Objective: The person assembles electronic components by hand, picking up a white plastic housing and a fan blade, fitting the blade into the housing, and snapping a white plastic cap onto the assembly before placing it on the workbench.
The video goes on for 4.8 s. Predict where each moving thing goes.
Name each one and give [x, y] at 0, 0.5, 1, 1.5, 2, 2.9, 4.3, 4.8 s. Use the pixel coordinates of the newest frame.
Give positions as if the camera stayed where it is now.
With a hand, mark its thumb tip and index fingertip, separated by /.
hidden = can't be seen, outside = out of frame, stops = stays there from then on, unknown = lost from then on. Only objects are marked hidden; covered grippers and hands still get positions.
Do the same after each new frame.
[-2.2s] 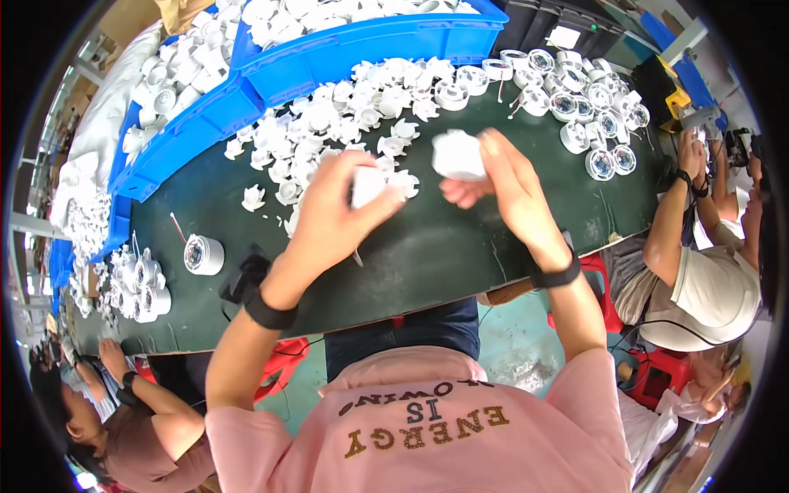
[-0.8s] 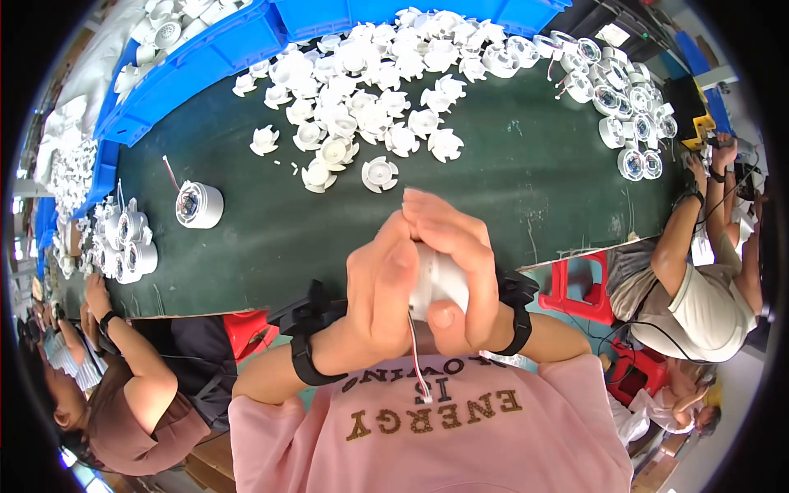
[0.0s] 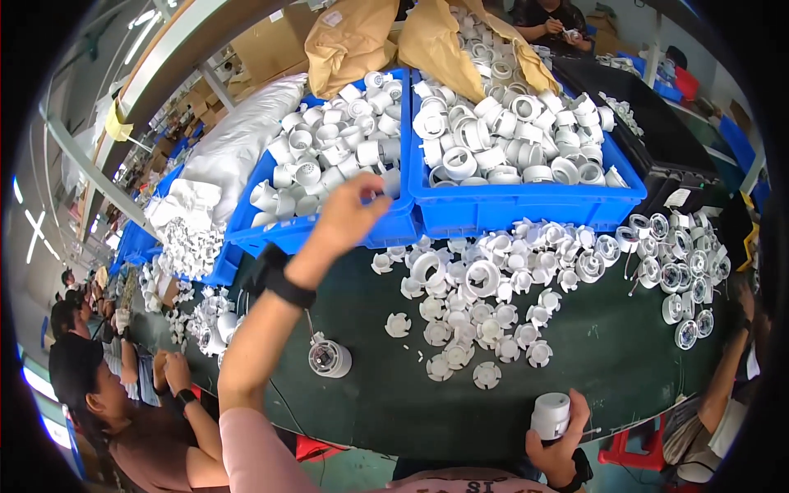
white motor module with wire: [550, 428] [548, 427] [532, 433] [499, 454] [505, 428] [303, 373] [313, 378] [313, 378]
white plastic cap: [551, 409] [541, 410] [502, 427] hidden hidden hidden hidden hidden
white housing with tab: hidden hidden [450, 383] [470, 451] [486, 416] [311, 376] [321, 378] [321, 378]
white motor module with wire: hidden hidden hidden hidden hidden hidden [564, 345] [583, 349]
white fan blade: [539, 354] [539, 354] [539, 354] [539, 354] [539, 354] [539, 354] [550, 356] [566, 360]
left hand: [386, 204]/[382, 187] [370, 203]/[358, 182] [449, 373]/[459, 347] [467, 457]/[468, 417] [493, 435]/[479, 387] [312, 368]/[306, 358] [503, 344]/[498, 337] [499, 412]/[506, 393]
right hand: [528, 433]/[572, 389] [525, 432]/[562, 398] [503, 457]/[539, 405] [478, 491]/[503, 427] [490, 447]/[526, 404] [641, 300]/[655, 281] [561, 359]/[564, 328] [587, 356]/[589, 325]

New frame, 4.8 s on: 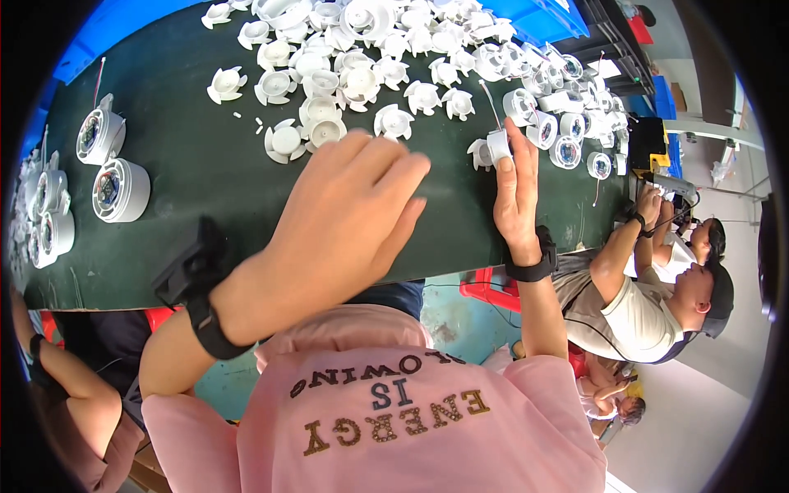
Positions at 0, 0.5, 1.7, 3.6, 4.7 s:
white motor module with wire: [499, 148] [503, 132] [319, 243] [479, 231] [487, 242]
white fan blade: [481, 154] [480, 147] [350, 249] hidden hidden
white plastic cap: hidden hidden [391, 242] [460, 249] [465, 249]
left hand: [405, 205]/[420, 171] [438, 264]/[455, 226] [326, 214]/[333, 202] [254, 24]/outside [298, 146]/[388, 34]
right hand: [507, 157]/[509, 124] [504, 152]/[499, 119] [373, 281]/[391, 201] [447, 257]/[475, 213] [475, 273]/[471, 173]

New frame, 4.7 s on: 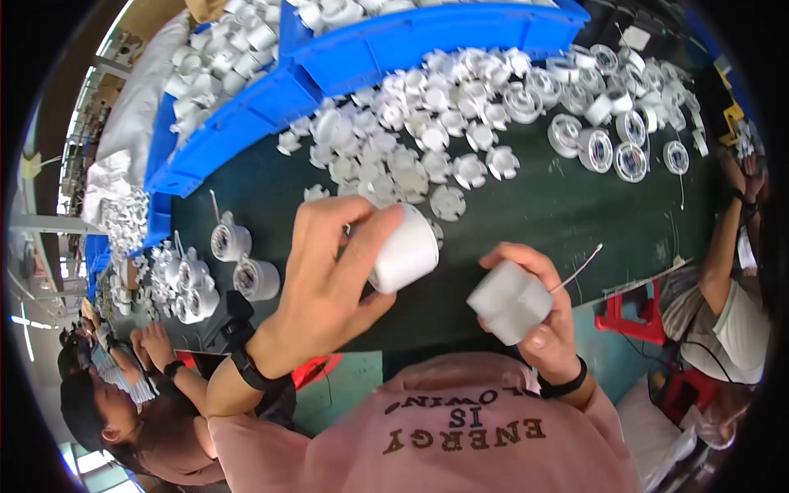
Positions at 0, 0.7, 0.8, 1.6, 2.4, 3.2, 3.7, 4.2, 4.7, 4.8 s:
white housing with tab: [258, 280] [258, 280] [258, 280] [258, 280] [258, 280] [258, 280] [258, 280] [215, 265] [215, 272] [215, 272]
white motor module with wire: [530, 293] [482, 315] [482, 315] [461, 335] [437, 314] [231, 272] stops
white housing with tab: [401, 248] [437, 327] [437, 327] [426, 339] [415, 308] [291, 309] [301, 298] [253, 271] [241, 271] [241, 271]
left hand: [362, 250]/[373, 174] [427, 338]/[430, 313] [431, 343]/[435, 317] [402, 342]/[421, 307] [457, 330]/[423, 276] [252, 305]/[227, 286] [314, 288]/[278, 252] [252, 259]/[239, 237] [331, 298]/[295, 259] [410, 317]/[388, 266]
right hand: [504, 325]/[505, 236] [481, 341]/[468, 281] [480, 345]/[465, 283] [452, 373]/[451, 306] [448, 347]/[449, 297] [526, 161]/[520, 124] [524, 161]/[515, 126] [528, 163]/[521, 128] [527, 169]/[512, 130] [523, 169]/[515, 132]

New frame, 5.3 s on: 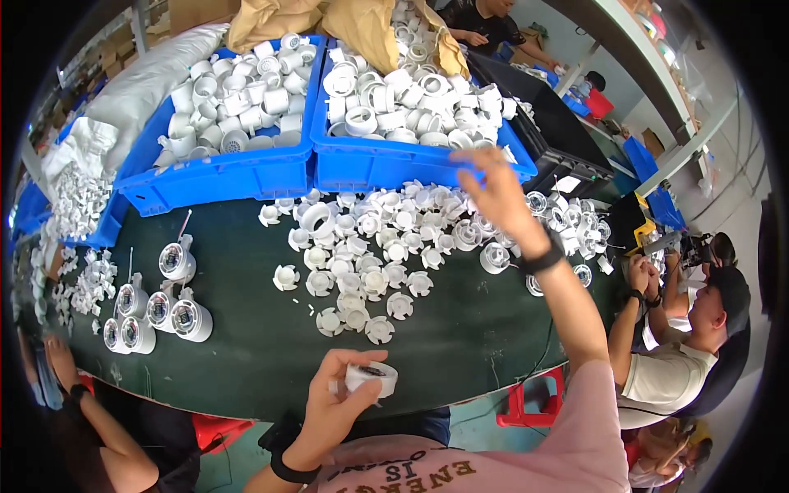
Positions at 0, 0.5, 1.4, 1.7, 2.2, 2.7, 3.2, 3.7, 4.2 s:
white motor module with wire: [371, 376] [348, 393] [358, 372] [367, 386] [382, 396] [397, 402] [469, 362] [474, 361] [430, 385]
white fan blade: [412, 332] [364, 397] [375, 371] [380, 386] hidden hidden hidden hidden hidden
white plastic cap: hidden hidden [402, 379] [398, 384] [404, 398] [415, 405] [448, 366] [457, 368] [390, 385]
left hand: [373, 381]/[366, 357] [334, 373]/[357, 366] [343, 348]/[364, 352] [359, 367]/[373, 363] [374, 389]/[382, 373] [396, 405]/[398, 377] [431, 417]/[444, 348] [214, 162]/[197, 164] [346, 350]/[333, 304]
right hand: [459, 175]/[455, 154] [461, 146]/[460, 140] [401, 402]/[392, 343] [389, 406]/[391, 360] [398, 419]/[395, 362] [415, 429]/[406, 371] [473, 369]/[454, 335] [480, 368]/[472, 341] [403, 417]/[401, 357]

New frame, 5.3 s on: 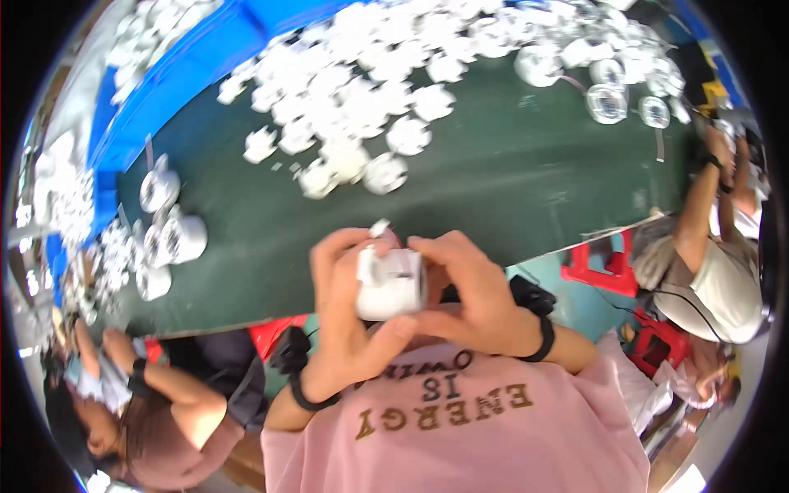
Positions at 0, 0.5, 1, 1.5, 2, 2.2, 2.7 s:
white motor module with wire: [417, 283] [262, 264] [222, 252] [206, 248] stops
white housing with tab: [387, 283] [263, 262] [232, 250] [218, 247] stops
white motor module with wire: [607, 104] [598, 105] [423, 99] [525, 124] [520, 119] [510, 125] [380, 264]
white fan blade: [432, 102] [432, 102] [472, 116] [507, 131] [510, 123] [500, 129] hidden
left hand: [407, 315]/[381, 247] [248, 257]/[252, 232] [214, 247]/[220, 234] [289, 291]/[265, 263] [353, 290]/[343, 260] [405, 292]/[404, 265] [426, 267]/[391, 195]
right hand: [405, 323]/[412, 242] [591, 115]/[597, 83] [434, 119]/[415, 79] [533, 137]/[535, 98] [526, 135]/[522, 95] [522, 144]/[516, 99] [413, 302]/[345, 245]

